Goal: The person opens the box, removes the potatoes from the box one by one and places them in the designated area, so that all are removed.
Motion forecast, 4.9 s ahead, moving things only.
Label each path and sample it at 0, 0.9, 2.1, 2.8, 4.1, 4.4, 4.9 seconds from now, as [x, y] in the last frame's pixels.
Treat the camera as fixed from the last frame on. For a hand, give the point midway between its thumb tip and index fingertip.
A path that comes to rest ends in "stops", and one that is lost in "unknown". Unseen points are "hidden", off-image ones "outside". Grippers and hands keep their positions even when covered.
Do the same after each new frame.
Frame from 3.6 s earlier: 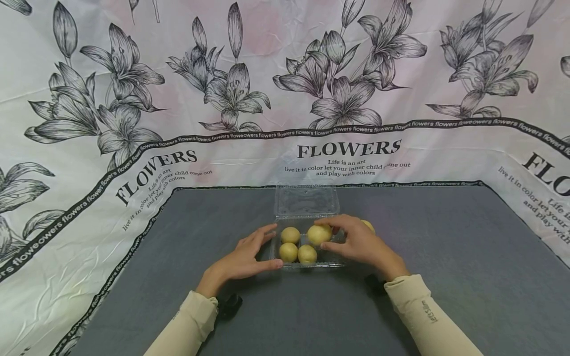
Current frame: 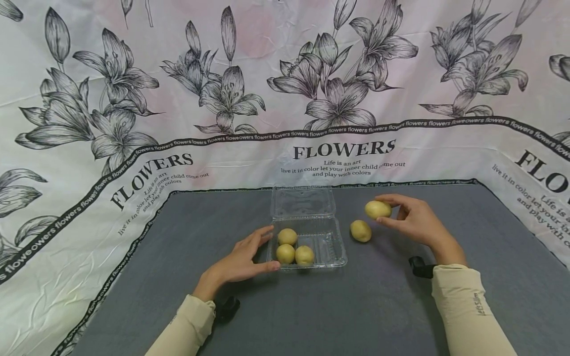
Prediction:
oval yellow potato: [378, 210] [379, 214] [382, 223] stops
right hand: [379, 210] [381, 213] [383, 222] [383, 226] [383, 225] [383, 219] [362, 218]

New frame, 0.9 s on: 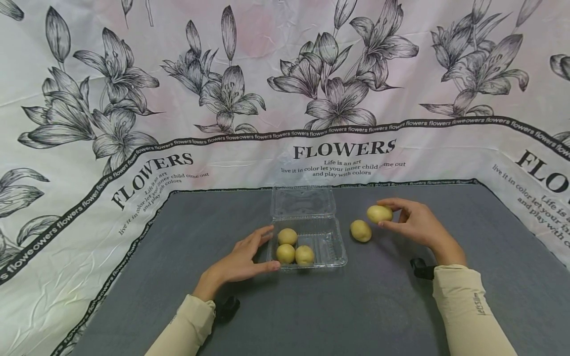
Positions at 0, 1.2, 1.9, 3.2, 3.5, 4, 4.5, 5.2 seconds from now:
oval yellow potato: [379, 214] [382, 223] stops
right hand: [382, 213] [383, 222] [383, 226] [384, 225] [383, 219] [362, 218] [338, 226] [313, 243]

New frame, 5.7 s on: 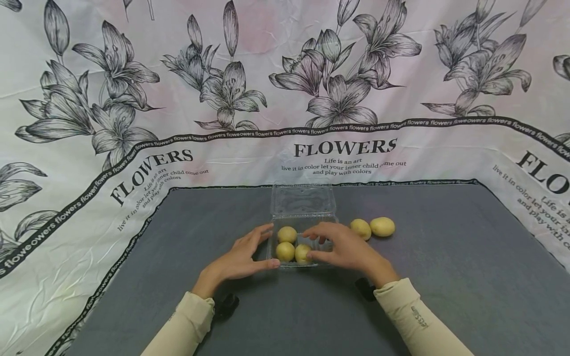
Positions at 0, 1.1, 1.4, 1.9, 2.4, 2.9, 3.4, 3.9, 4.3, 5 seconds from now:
round yellow potato: [304, 254] [304, 254] [303, 253] [304, 253] [304, 252] [304, 249] [304, 246] [308, 241] [313, 238] [335, 231]
right hand: [309, 246] [300, 248] [300, 249] [300, 250] [300, 248] [301, 246] [303, 243] [308, 239] [313, 235] [335, 228]

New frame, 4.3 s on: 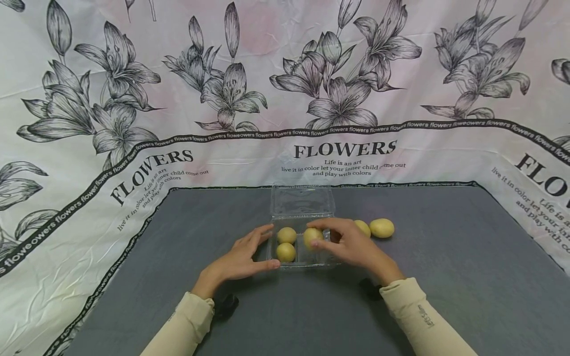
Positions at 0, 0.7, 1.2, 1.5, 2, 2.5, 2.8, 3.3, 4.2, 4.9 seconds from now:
round yellow potato: [313, 238] [334, 231] [355, 229] [364, 226] [385, 216] [396, 213] [399, 213] [405, 215] [408, 227] [404, 232]
right hand: [313, 236] [335, 229] [355, 226] [365, 222] [385, 213] [395, 209] [399, 210] [404, 212] [407, 221] [402, 226]

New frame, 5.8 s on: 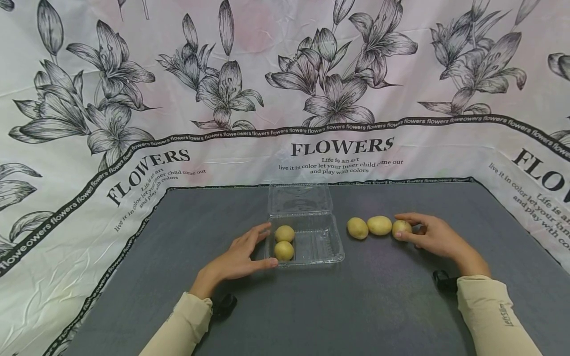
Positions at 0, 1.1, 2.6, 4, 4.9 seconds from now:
right hand: [398, 225] [402, 215] [354, 224] [305, 245] [296, 248]

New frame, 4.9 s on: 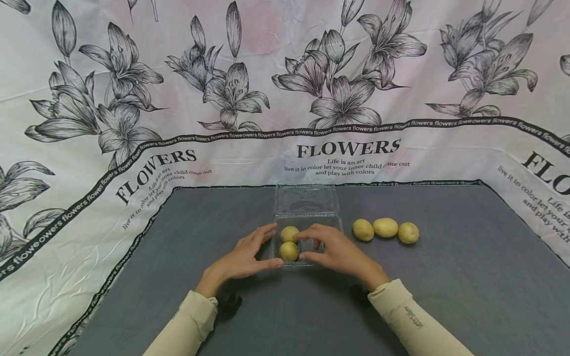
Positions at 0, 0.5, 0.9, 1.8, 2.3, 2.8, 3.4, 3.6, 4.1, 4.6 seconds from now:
round yellow potato: [289, 251] [289, 251] [289, 251] [288, 252] [288, 252] [289, 252] [290, 250] [292, 250] [297, 249] [302, 248]
right hand: [302, 248] [298, 249] [295, 249] [289, 249] [288, 251] [289, 250] [290, 248] [291, 247] [297, 247] [302, 248]

